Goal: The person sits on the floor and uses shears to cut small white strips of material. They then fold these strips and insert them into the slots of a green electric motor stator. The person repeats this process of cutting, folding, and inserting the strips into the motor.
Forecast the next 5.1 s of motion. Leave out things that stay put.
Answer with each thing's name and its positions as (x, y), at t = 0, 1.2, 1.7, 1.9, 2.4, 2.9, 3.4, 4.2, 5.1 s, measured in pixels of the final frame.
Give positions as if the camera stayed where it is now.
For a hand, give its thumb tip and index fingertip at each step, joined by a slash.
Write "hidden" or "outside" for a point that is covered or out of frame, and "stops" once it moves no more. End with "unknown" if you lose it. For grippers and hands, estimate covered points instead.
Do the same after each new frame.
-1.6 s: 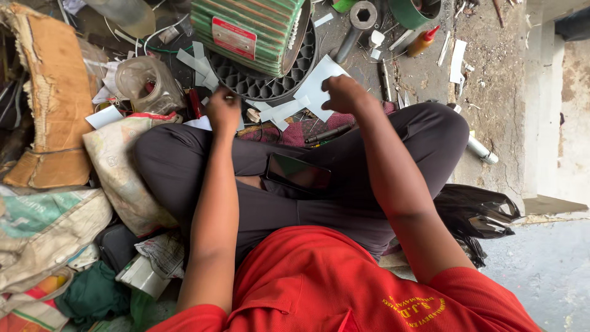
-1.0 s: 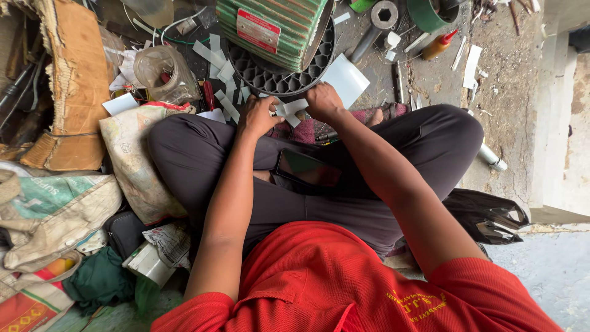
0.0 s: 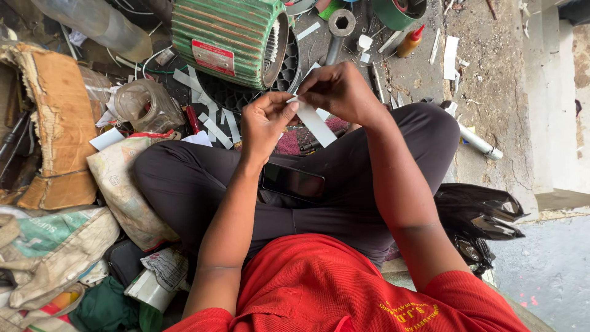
white insulation strip: (315, 123) (298, 126) (298, 127) (300, 128) (307, 132) (308, 128) (299, 126) (300, 118) (250, 101)
left hand: (294, 103)/(295, 97) (286, 101)/(283, 93) (286, 102)/(284, 96) (284, 104)/(285, 96) (288, 106)/(288, 101) (290, 106)/(287, 100) (286, 104)/(283, 96) (288, 103)/(286, 94) (224, 105)/(220, 102)
right hand: (305, 100)/(301, 93) (295, 98)/(294, 93) (294, 101)/(296, 97) (295, 100)/(297, 97) (298, 102)/(300, 98) (303, 98)/(305, 95) (298, 99)/(301, 95) (304, 92)/(308, 91) (281, 115)/(282, 103)

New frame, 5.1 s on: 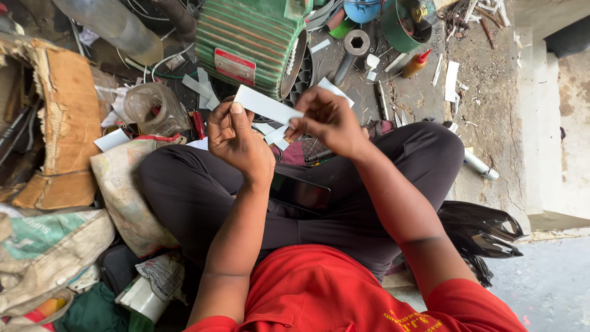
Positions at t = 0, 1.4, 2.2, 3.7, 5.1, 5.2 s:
white insulation strip: (268, 106) (310, 137) (316, 130) (320, 126) (290, 142) (292, 141)
left hand: (242, 108)/(238, 105) (299, 110)/(296, 103) (306, 107)/(304, 100) (311, 105)/(309, 94) (282, 124)/(282, 123) (286, 129)/(285, 127)
right hand: (297, 121)/(299, 109) (306, 111)/(308, 102) (314, 106)/(315, 100) (319, 104)/(323, 98) outside outside

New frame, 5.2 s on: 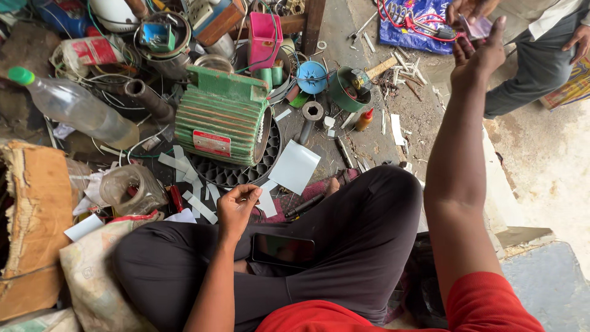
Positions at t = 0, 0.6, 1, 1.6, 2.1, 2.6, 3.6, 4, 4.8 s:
white insulation strip: (266, 202) (270, 199) (270, 206) (269, 210) (257, 212) (261, 213) (267, 220) (273, 209) (266, 204)
folded purple banknote: (477, 27) (287, 275) hidden hidden hidden hidden hidden hidden hidden
left hand: (259, 192)/(259, 191) (263, 189)/(262, 187) (266, 194)/(263, 194) (268, 194)/(264, 190) (250, 197)/(249, 195) (253, 199)/(252, 198) (259, 203)/(257, 199) (273, 206)/(269, 202) (258, 204)/(257, 200)
right hand: (500, 23)/(486, 30) (328, 255)/(321, 239) outside outside outside outside (265, 207)/(263, 196) (281, 201)/(284, 199) (273, 209)/(267, 194)

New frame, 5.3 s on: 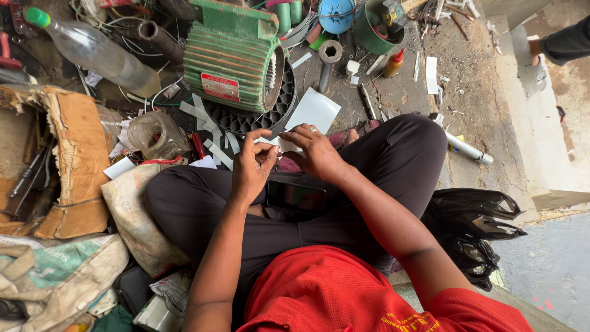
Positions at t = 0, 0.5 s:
left hand: (277, 148)/(269, 133) (274, 146)/(271, 145)

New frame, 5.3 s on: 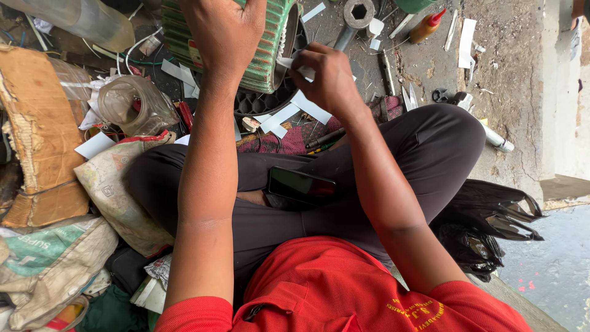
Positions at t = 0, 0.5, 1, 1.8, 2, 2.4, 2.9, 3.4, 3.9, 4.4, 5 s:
green electric motor stator: hidden hidden hidden (234, 31) (232, 27) (238, 23) (237, 23) (244, 54) (252, 62) (259, 38) (250, 45)
right hand: (293, 71)/(293, 66) (290, 67)/(292, 64) (289, 74)/(293, 69) (289, 71)/(290, 63) (289, 70)/(291, 61) (290, 67)/(292, 60) (292, 69)/(294, 59) (314, 46)/(302, 50) (313, 24)/(307, 27) outside/(283, 0) (330, 21)/(314, 28)

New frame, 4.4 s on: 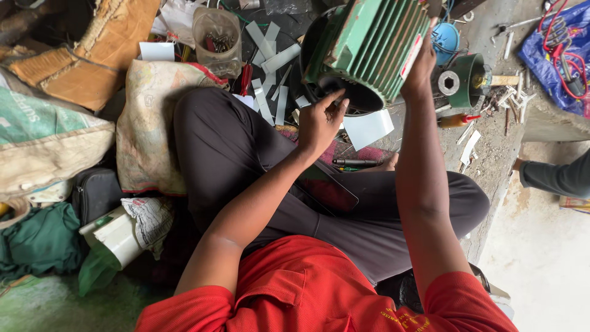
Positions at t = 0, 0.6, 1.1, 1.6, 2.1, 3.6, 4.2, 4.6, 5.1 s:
green electric motor stator: (373, 46) (392, 45) (412, 50) (400, 49) (407, 64) stops
white insulation strip: (327, 124) (327, 124) (327, 124) (327, 124) (327, 124) (347, 158) stops
left hand: (348, 103)/(343, 92) (331, 86)/(326, 70) (355, 72)/(336, 37) (338, 58)/(331, 25) (370, 73)/(347, 25) (381, 150)/(379, 142) (394, 146)/(391, 138) (398, 150)/(397, 142) (394, 150)/(391, 141)
right hand: (432, 30)/(407, 31) (442, 67)/(417, 66) (398, 110)/(405, 93) (376, 120)/(390, 101) (410, 122)/(412, 118) (396, 152)/(395, 144) (401, 150)/(400, 146) (402, 152)/(403, 148) (400, 152)/(404, 149)

